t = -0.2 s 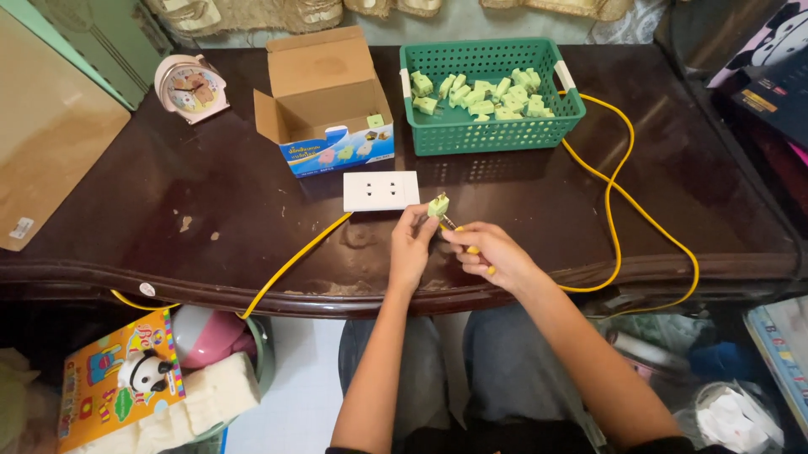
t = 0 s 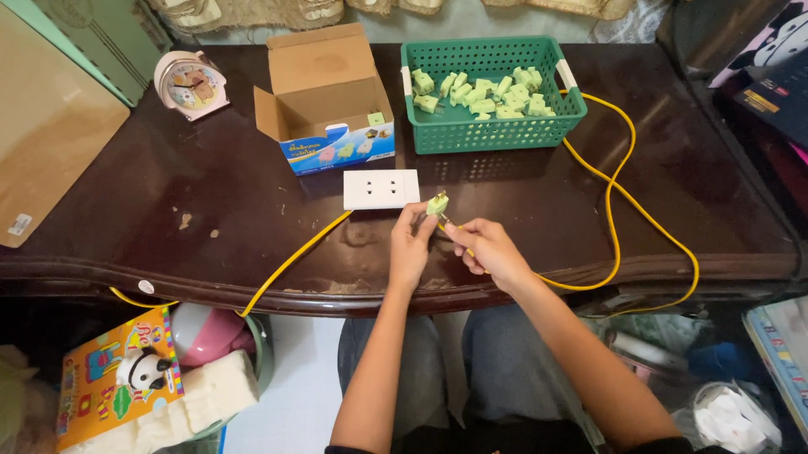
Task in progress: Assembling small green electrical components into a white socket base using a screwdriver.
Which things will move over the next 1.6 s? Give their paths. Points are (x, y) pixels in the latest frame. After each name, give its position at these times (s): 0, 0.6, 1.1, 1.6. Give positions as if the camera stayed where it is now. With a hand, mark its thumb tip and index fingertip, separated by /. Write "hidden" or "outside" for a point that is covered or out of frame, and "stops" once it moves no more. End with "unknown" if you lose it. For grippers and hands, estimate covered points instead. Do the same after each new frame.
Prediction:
light green plug on a yellow cord: (437, 204) (437, 205) (436, 206) (417, 199)
yellow-handled screwdriver: (466, 245) (465, 245) (457, 249) (495, 202)
left hand: (434, 216)/(435, 205) (431, 215)/(434, 202) (429, 216)/(433, 203) (420, 206)/(417, 192)
right hand: (447, 225)/(452, 236) (455, 220)/(447, 237) (455, 226)/(451, 237) (478, 199)/(489, 197)

